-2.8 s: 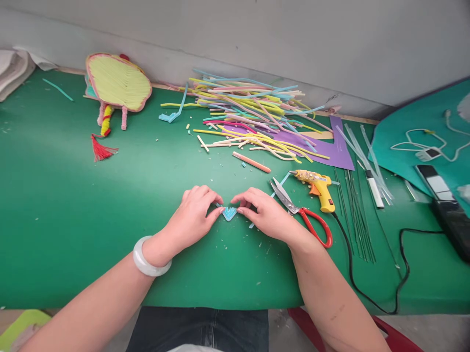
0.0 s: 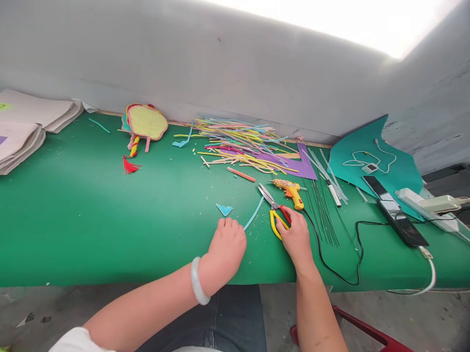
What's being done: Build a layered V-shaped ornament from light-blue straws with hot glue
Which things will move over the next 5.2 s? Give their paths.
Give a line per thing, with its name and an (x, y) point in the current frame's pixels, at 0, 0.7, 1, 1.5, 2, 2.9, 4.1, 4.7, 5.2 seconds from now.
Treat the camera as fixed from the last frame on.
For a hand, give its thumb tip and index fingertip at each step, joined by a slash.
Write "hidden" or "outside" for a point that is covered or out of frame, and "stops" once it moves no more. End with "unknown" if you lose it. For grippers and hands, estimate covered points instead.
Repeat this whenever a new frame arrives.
long light-blue straw: (256, 210) (232, 217) (236, 210) (236, 208) (230, 213) (243, 204) (239, 203) stops
left hand: (231, 241)/(235, 241) (210, 218)/(209, 223) (219, 207)/(220, 206) (223, 205)/(222, 206) (222, 206)/(219, 214) (226, 211)/(221, 218) (227, 226)/(235, 222) (224, 226)/(230, 220) (227, 228)/(229, 218)
right hand: (279, 219)/(281, 207) (229, 220)/(226, 217) (232, 210)/(229, 213) (231, 210)/(228, 210) (228, 216)/(224, 216) (230, 217)/(223, 219) (236, 198)/(238, 206) (237, 195)/(239, 202) (237, 194)/(239, 202)

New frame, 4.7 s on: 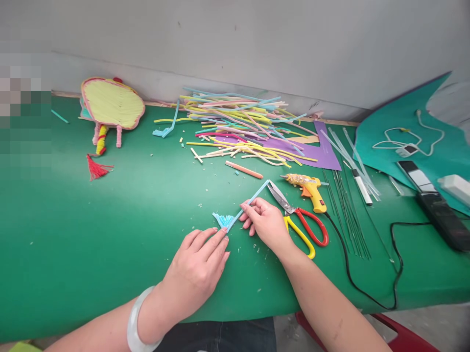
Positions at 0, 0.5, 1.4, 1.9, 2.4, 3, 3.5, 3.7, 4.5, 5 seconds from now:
left hand: (223, 252)/(230, 242) (228, 251)/(229, 235) (228, 251)/(229, 232) (228, 251)/(230, 232) (228, 250)/(230, 232) (228, 252)/(230, 233) (214, 243)/(220, 225) (214, 239)/(221, 225) (227, 248)/(226, 226) (225, 246)/(224, 225)
right hand: (240, 203)/(242, 211) (239, 202)/(243, 210) (241, 203)/(245, 207) (242, 204)/(245, 204) (241, 203)/(245, 203) (246, 204)/(248, 201) (255, 200)/(254, 208) (256, 199)/(255, 206) (226, 232)/(226, 216) (227, 230)/(226, 217)

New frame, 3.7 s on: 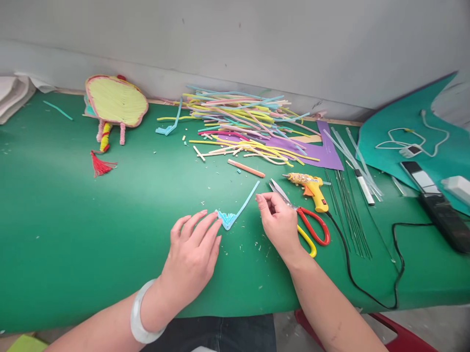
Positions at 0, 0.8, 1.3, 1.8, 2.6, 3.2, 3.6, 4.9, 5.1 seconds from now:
long light-blue straw: (241, 210) (245, 202) (244, 202) (246, 201) (246, 201) (242, 213) (241, 223) (241, 217) (242, 217)
left hand: (216, 236)/(223, 222) (228, 245)/(228, 224) (226, 243)/(226, 223) (214, 237)/(215, 208) (220, 240)/(227, 223) (220, 241)/(226, 223) (209, 229)/(211, 228) (219, 232)/(218, 233) (218, 230)/(219, 232)
right hand: (258, 197)/(256, 204) (228, 229)/(228, 214) (228, 227)/(228, 215) (228, 228)/(229, 215) (228, 228)/(228, 215) (250, 212)/(241, 210) (251, 219)/(245, 222) (251, 216)/(246, 217) (252, 216)/(246, 217)

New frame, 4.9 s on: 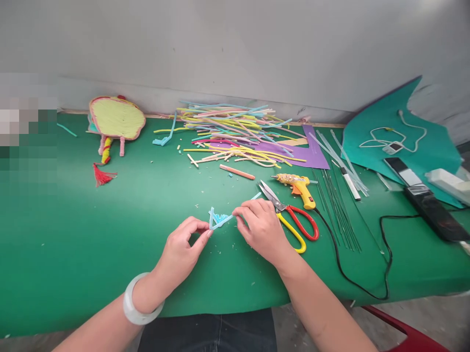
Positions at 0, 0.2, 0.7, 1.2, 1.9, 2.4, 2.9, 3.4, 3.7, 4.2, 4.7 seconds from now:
long light-blue straw: (231, 216) (232, 216) (232, 215) (233, 214) (234, 215) (235, 239) (245, 247) (256, 253) stops
yellow hot glue gun: (297, 184) (297, 184) (297, 184) (297, 184) (339, 209) (447, 277) (307, 325) (270, 299) (270, 295) (268, 294) (266, 293)
left hand: (210, 230)/(210, 232) (209, 229)/(211, 231) (208, 228)/(209, 231) (207, 228)/(208, 232) (204, 233)/(206, 235) (204, 266)/(205, 265) (215, 271)/(217, 270) stops
right hand: (240, 214)/(235, 215) (240, 215)/(236, 216) (239, 214)/(235, 215) (243, 211)/(236, 205) unknown

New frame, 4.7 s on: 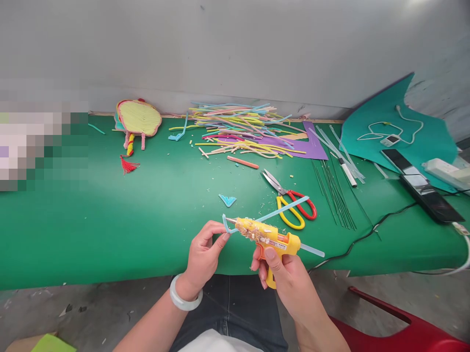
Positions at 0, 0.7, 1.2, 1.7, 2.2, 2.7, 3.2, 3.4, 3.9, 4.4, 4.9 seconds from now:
long light-blue straw: (261, 219) (260, 220) (260, 220) (258, 217) (257, 215) (255, 214) (253, 213) stops
yellow hot glue gun: (269, 239) (266, 240) (266, 241) (266, 243) (265, 245) (264, 245) (263, 247) (263, 248) (265, 249) (269, 248) (273, 247)
right hand: (264, 243)/(253, 260) (261, 245)/(253, 265) (260, 246)/(254, 267) (261, 249)/(256, 269) (260, 250)/(256, 270) (257, 251)/(259, 277) (258, 253)/(259, 278) (258, 253)/(258, 276) (259, 255)/(262, 280) (262, 254)/(265, 278) (264, 253)/(264, 272)

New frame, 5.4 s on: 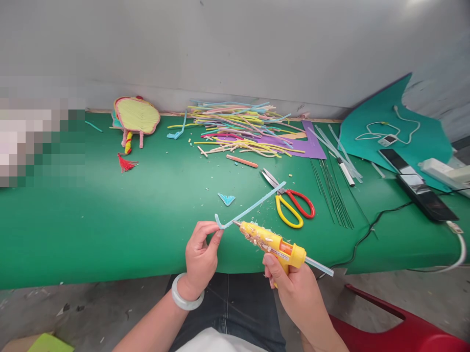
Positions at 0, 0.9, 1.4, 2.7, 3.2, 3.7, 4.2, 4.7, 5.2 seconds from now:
long light-blue straw: (249, 209) (248, 209) (248, 209) (239, 201) (240, 200) (241, 199) (239, 193) stops
yellow hot glue gun: (273, 245) (278, 243) (280, 243) (300, 173) stops
left hand: (220, 231)/(223, 230) (220, 231)/(222, 230) (220, 230)/(223, 230) (215, 226)/(217, 225) (216, 225)/(217, 224) (218, 223)/(222, 223) (224, 231)/(227, 215) (239, 236)/(237, 217) (243, 238)/(237, 215)
right hand: (265, 250)/(265, 270) (269, 249)/(266, 264) (270, 248)/(268, 266) (303, 166)/(298, 180) (293, 171)/(288, 175) (242, 191)/(243, 197) (236, 189)/(241, 194) (238, 187)/(242, 192) (239, 186)/(242, 191)

